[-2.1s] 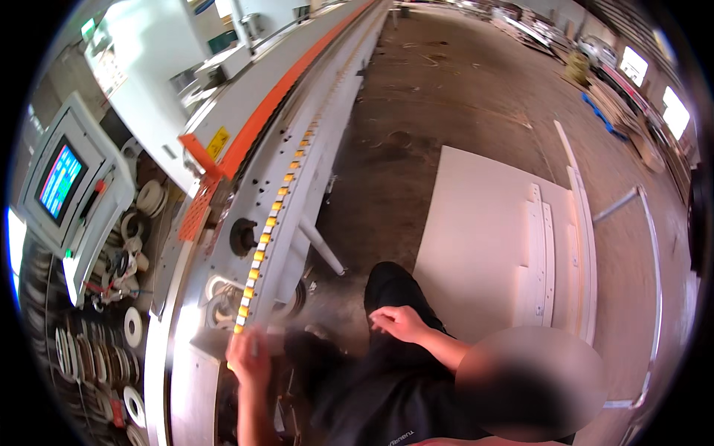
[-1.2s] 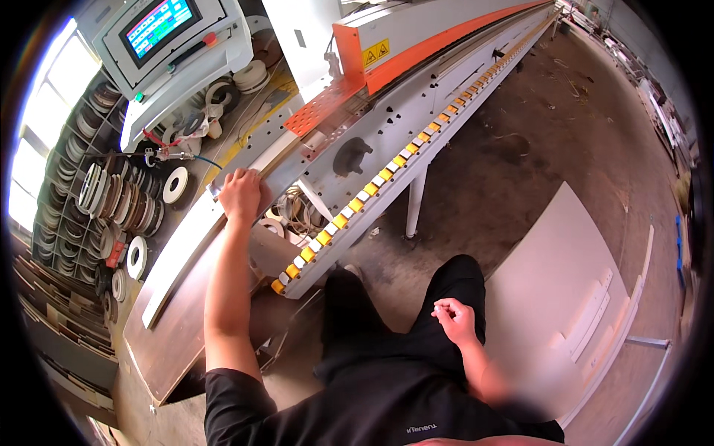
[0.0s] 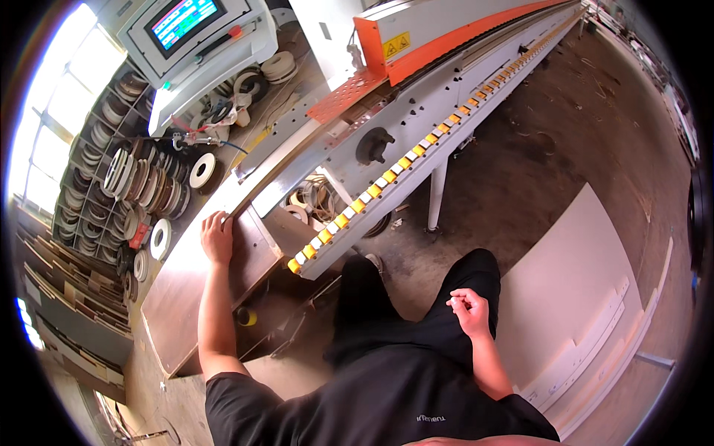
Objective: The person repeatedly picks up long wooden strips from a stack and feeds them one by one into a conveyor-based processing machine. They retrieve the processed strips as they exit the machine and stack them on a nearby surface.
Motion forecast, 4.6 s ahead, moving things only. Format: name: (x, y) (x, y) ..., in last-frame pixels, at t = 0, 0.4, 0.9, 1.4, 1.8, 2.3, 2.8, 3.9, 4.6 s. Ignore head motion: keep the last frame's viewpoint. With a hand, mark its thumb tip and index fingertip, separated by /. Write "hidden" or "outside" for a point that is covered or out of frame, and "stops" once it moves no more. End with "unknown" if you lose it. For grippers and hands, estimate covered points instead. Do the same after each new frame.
long white wooden strip: (273, 163) (285, 153) (315, 130) hidden hidden hidden hidden hidden hidden
long white wooden strip: (591, 336) (591, 336) (591, 336) (591, 336) (591, 336) (577, 369) (580, 372) (380, 245) (259, 190)
left hand: (229, 220)/(224, 214) (242, 203)/(239, 201) (280, 162)/(280, 159) (289, 135)/(287, 130) (289, 139)/(286, 137) (288, 139)/(285, 136) (289, 143)/(287, 141) (336, 254)/(343, 246) (269, 191)/(268, 182)
right hand: (453, 298)/(452, 296) (449, 301)/(449, 297) (446, 303)/(448, 298) (453, 304)/(456, 299) (535, 370)/(547, 374) (522, 378)/(534, 378) (529, 384)/(539, 389) (462, 300)/(479, 286) (446, 312)/(453, 302)

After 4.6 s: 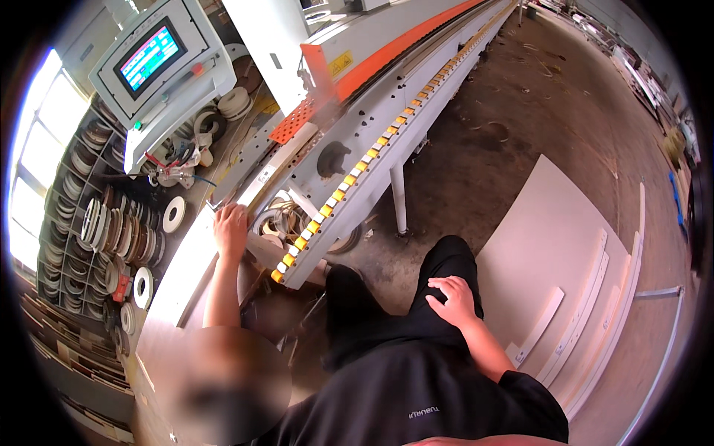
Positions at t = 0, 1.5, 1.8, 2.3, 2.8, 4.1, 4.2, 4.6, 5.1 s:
long white wooden strip: (234, 215) (221, 215) (221, 214) (224, 211) (228, 209) (262, 165) (260, 166) (271, 154) (268, 153)
left hand: (244, 214)/(241, 206) (247, 189)/(243, 189) (248, 189)/(242, 189) (249, 189)/(243, 189) (251, 188)/(246, 188) (240, 201)/(238, 196) (231, 212)/(230, 206) (246, 192)/(244, 191) (256, 171)/(255, 169)
right hand: (430, 297)/(434, 287) (434, 281)/(437, 277) (434, 281)/(437, 278) (433, 281)/(436, 278) (431, 281)/(434, 280) (434, 284)/(437, 281) (433, 284)/(435, 280) (431, 282)/(433, 279) (482, 283)/(485, 281)

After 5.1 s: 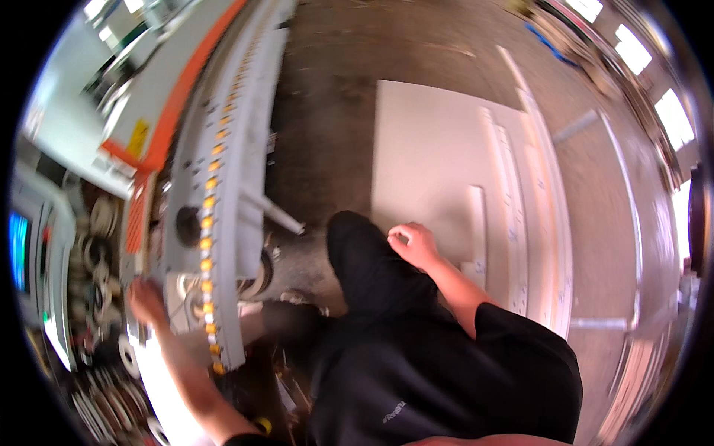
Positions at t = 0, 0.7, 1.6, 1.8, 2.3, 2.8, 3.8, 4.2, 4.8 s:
long white strip with drilled holes: (507, 206) (511, 212) (426, 159) (352, 236) outside (151, 363) (133, 363) stops
left hand: (143, 282)/(141, 280) (144, 283)/(144, 284) (182, 280)/(177, 272) (262, 291)/(260, 282) (259, 339)/(255, 331) (177, 359)/(166, 349) (147, 303)/(146, 302) stops
right hand: (393, 238)/(395, 235) (495, 255)/(514, 251) (475, 237)/(489, 224) (433, 239)/(444, 221) (325, 285)/(307, 263) (337, 291)/(328, 275) (344, 274)/(347, 272) stops

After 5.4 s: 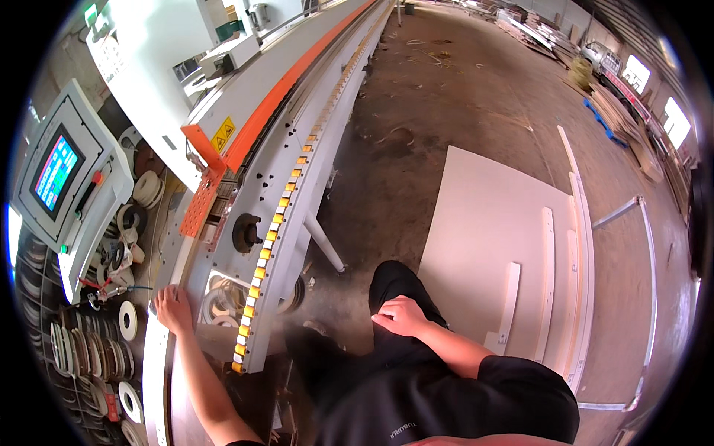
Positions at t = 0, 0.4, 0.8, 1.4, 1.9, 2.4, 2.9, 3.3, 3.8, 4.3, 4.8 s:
long white strip with drilled holes: (164, 316) (165, 313) (165, 314) (173, 302) (180, 279) (180, 279) (189, 248) (190, 245) hidden hidden hidden
long white strip with drilled holes: (549, 284) (549, 284) (549, 284) (549, 284) (549, 284) (549, 284) (549, 284) (549, 284) (549, 284) (545, 316) (529, 265)
left hand: (177, 290)/(173, 289) (177, 289)/(174, 289) (176, 289)/(174, 287) (192, 247)/(192, 249) (183, 276)/(181, 271) (170, 334)/(167, 331) (180, 286)/(180, 284) (193, 253)/(193, 254) (183, 256)/(181, 254) (181, 263)/(181, 267) (191, 271)/(188, 270)
right hand: (374, 318)/(384, 319) (374, 318)/(384, 319) (374, 319)/(382, 319) (378, 320)/(386, 320) (382, 313)/(388, 313) (377, 315)/(385, 316) (377, 316)/(385, 317) (375, 318)/(385, 318) (484, 298)/(488, 298) (523, 353)/(536, 355) (510, 322)/(523, 319)

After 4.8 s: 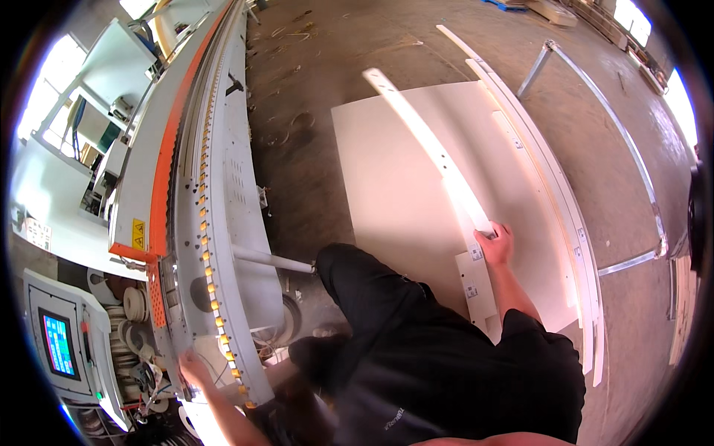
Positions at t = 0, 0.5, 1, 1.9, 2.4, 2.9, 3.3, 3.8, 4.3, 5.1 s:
long white strip with drilled holes: (452, 175) (280, 312) (219, 357) (193, 410) (189, 410) (187, 409) (186, 408) (187, 393) (185, 388) (181, 377)
medium white strip with label: (467, 234) (467, 234) (467, 234) (395, 205) (376, 183) (386, 190) (384, 189) (381, 185) (392, 191) (393, 190)
left hand: (188, 351)/(187, 351) (276, 338)/(274, 325) (240, 380)/(226, 367) (192, 379)/(191, 378) (188, 373)/(187, 371) (189, 373)/(187, 372) (188, 374)/(187, 373) (188, 376)/(187, 375) (189, 375)/(187, 374) (181, 345)/(179, 342)
right hand: (477, 234)/(489, 223) (386, 278)/(380, 259) (401, 249)/(401, 218) (425, 247)/(428, 216) (398, 212)/(403, 190) (428, 228)/(436, 210) (426, 226)/(436, 209) (411, 215)/(422, 201) (423, 224)/(433, 212) (425, 222)/(435, 209)

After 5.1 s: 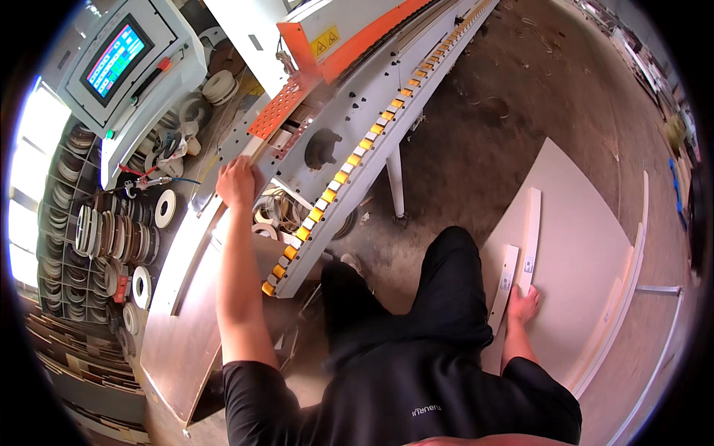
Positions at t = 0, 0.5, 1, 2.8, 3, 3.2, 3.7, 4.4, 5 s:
long white strip with drilled holes: (222, 198) (236, 172) (239, 165) hidden hidden hidden hidden hidden hidden
medium white strip with label: (531, 245) (531, 242) (531, 242) (300, 171) (255, 180) (242, 178) (233, 178) (234, 176) hidden
short white strip with label: (504, 287) (504, 287) (504, 287) (504, 287) (504, 287) (505, 291) (513, 278) stops
left hand: (246, 164)/(247, 160) (236, 181)/(233, 175) (210, 222)/(208, 221) (258, 228)/(251, 218) (236, 222)/(229, 212) (230, 208)/(225, 200) (229, 189)/(226, 189) (229, 189)/(224, 189) unknown
right hand: (518, 287)/(531, 287) (516, 283)/(530, 283) (518, 283)/(531, 284) (484, 270)/(501, 255) (488, 285)/(506, 272) (487, 301)/(509, 290) (503, 292)/(521, 290) stops

